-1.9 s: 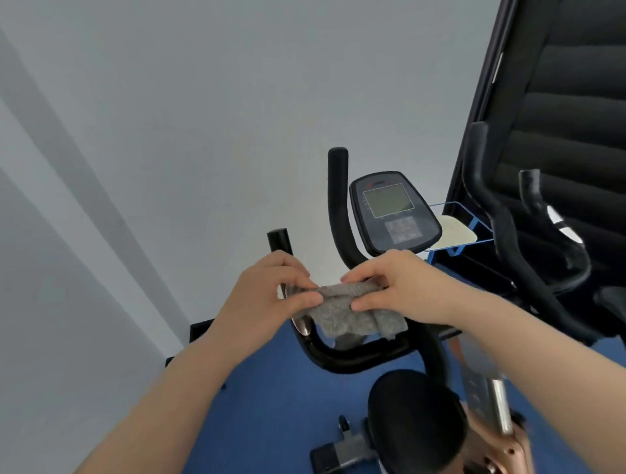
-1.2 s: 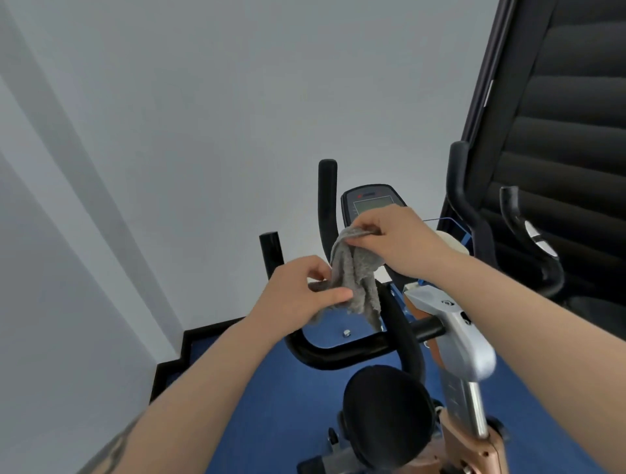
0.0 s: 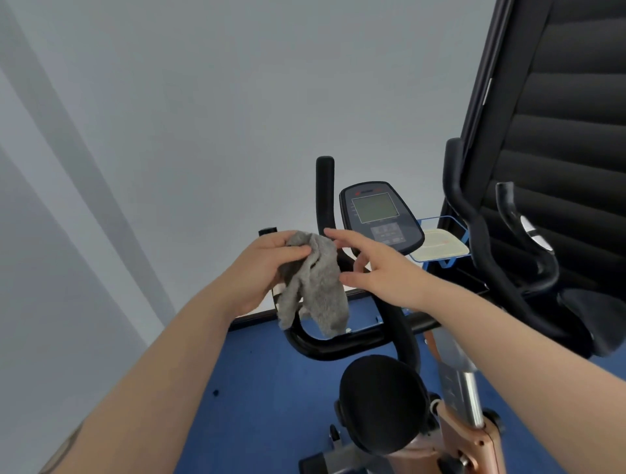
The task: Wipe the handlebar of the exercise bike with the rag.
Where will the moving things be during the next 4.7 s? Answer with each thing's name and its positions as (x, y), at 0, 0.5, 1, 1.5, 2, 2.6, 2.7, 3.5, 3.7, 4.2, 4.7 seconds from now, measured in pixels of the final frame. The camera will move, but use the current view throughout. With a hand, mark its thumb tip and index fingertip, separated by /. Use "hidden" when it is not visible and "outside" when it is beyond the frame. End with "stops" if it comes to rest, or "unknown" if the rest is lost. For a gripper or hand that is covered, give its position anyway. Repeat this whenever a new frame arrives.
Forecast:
gray rag: (315, 281) (326, 286) (343, 284) (333, 296) (265, 259) (262, 237) (258, 257) (285, 302) (272, 263) (287, 305) (309, 332)
left hand: (308, 248)/(325, 248) (294, 242)/(300, 258) (329, 281)/(336, 265) (328, 270)/(319, 266) (258, 228)/(271, 224) (242, 236)/(261, 224) (244, 239)/(264, 226) (254, 240)/(273, 225) (254, 241)/(272, 223) (261, 251)/(270, 223) (277, 292)/(300, 279)
right hand: (339, 274)/(322, 232) (340, 249)/(350, 252) (330, 245)/(330, 237) (318, 272)/(325, 265) (266, 249)/(264, 265) (267, 231)/(277, 229) (254, 252)/(282, 251) (285, 329)/(288, 308) (278, 268)/(287, 250) (278, 304)/(304, 301) (312, 326)/(320, 318)

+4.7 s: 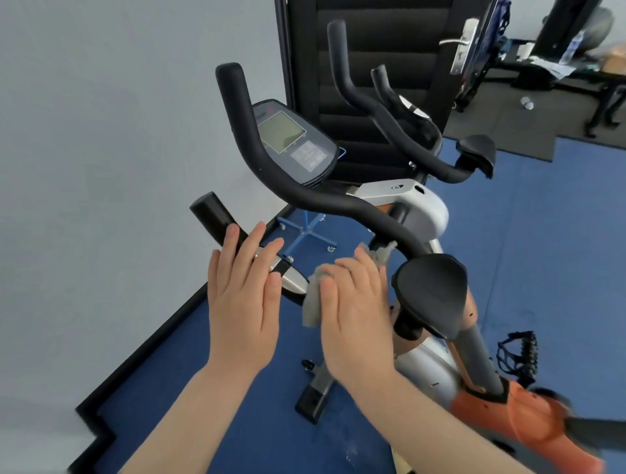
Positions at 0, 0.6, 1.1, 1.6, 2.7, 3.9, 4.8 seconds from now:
gray rag: (328, 286) (349, 263) (311, 278) (304, 273) (284, 281) (296, 287) (289, 276)
left hand: (268, 269)/(278, 240) (269, 270)/(281, 242) (269, 269)/(281, 244) (244, 226)/(255, 218) (228, 211)/(236, 220) (230, 209)/(235, 220) (240, 210)/(247, 221)
right hand: (332, 277)/(323, 267) (344, 259)/(395, 242) (301, 297)/(308, 267) (275, 266)/(284, 251) (277, 280)/(288, 260) (293, 294)/(299, 270) (287, 274)/(294, 270)

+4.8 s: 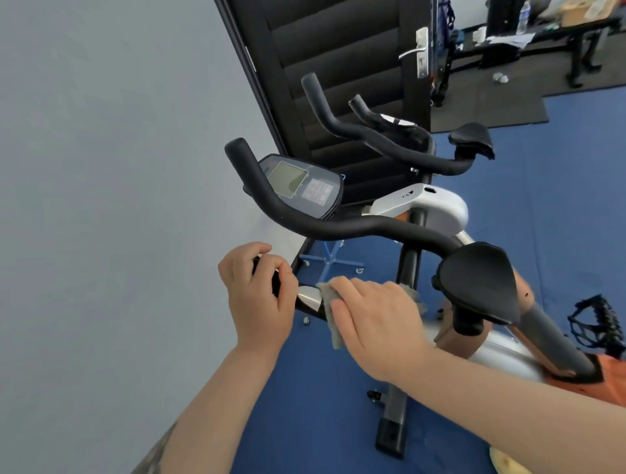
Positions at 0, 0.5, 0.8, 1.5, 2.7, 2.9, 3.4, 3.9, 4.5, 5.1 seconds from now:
gray rag: (337, 308) (367, 303) (371, 308) (390, 278) (353, 310) (345, 310) (372, 317) (455, 255) (466, 273) (499, 281)
left hand: (276, 260)/(283, 268) (288, 268)/(293, 271) (292, 277)/(307, 279) (292, 279)/(306, 282) (294, 280)/(307, 284) (292, 282)/(303, 285) (294, 284)/(302, 286) (366, 290)/(377, 268) (451, 291)/(453, 266) (461, 293)/(450, 266)
right hand: (335, 307)/(340, 300) (371, 316)/(366, 281) (370, 285)/(397, 250) (355, 303)/(400, 266) (355, 300)/(346, 301) (342, 306)/(340, 297) (370, 300)/(380, 305) (437, 226)/(448, 223) (476, 279)/(454, 265) (489, 271)/(480, 260)

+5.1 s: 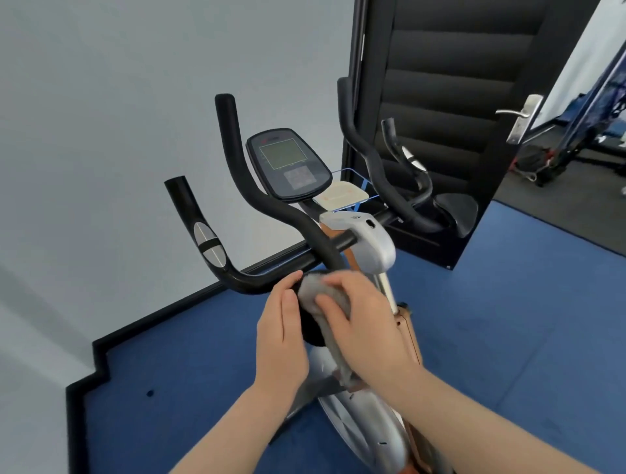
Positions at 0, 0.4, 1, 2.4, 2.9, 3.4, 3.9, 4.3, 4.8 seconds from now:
gray rag: (323, 303) (323, 294) (313, 297) (336, 272) (326, 265) (376, 304) (334, 246) (322, 242) (318, 223)
left hand: (288, 291)/(305, 273) (286, 290)/(305, 273) (286, 291)/(304, 274) (285, 273)/(305, 270) (283, 273)/(305, 270) (286, 270)/(303, 268) (251, 243)/(261, 250) (257, 241)/(263, 245) (255, 233)/(262, 248)
right hand: (322, 291)/(320, 279) (323, 286)/(321, 272) (307, 306)/(308, 295) (334, 276)/(336, 271) (339, 275)/(340, 266) (392, 270)/(383, 294) (331, 251)/(330, 244) (319, 250)/(322, 240) (314, 217)/(318, 220)

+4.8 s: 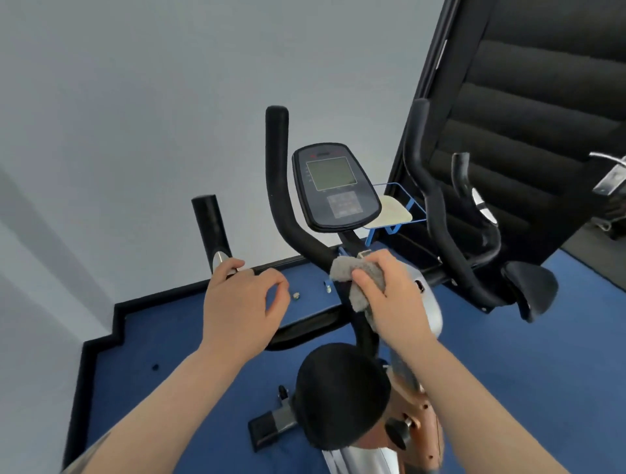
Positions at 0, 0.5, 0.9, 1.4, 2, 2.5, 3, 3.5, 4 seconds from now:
gray rag: (356, 279) (348, 283) (328, 297) (299, 306) (283, 311) (209, 242) (209, 218) (223, 286) (241, 322)
left hand: (281, 278)/(285, 293) (275, 276)/(282, 289) (268, 271)/(278, 278) (271, 277)/(281, 287) (234, 236)/(250, 236) (189, 203)/(211, 188) (183, 211)/(198, 187) (195, 229)/(207, 186) (222, 267)/(251, 250)
right hand: (353, 270)/(357, 275) (345, 282)/(352, 281) (316, 297)/(324, 286) (302, 299)/(304, 278) (289, 296)/(301, 293) (202, 260)/(206, 254) (209, 224)/(216, 217) (221, 310)/(234, 264) (252, 319)/(268, 292)

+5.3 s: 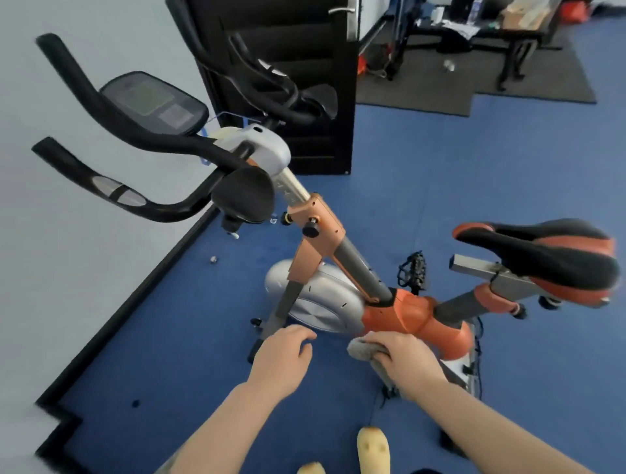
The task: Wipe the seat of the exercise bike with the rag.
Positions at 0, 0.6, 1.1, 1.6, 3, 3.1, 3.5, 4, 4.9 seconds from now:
gray rag: (367, 351) (532, 458) outside outside (624, 157) (608, 148) (546, 133) (480, 112) (376, 94)
left hand: (308, 338)/(318, 329) (461, 405)/(474, 406) outside outside (601, 173)/(587, 171) (584, 162)/(571, 159) (533, 144)/(520, 144) (477, 126)/(465, 127) (375, 112)/(363, 110)
right hand: (381, 355)/(359, 343) outside/(529, 440) outside outside outside/(618, 154) (615, 142)/(604, 147) (548, 127)/(541, 132) (478, 107)/(476, 112) (374, 91)/(367, 89)

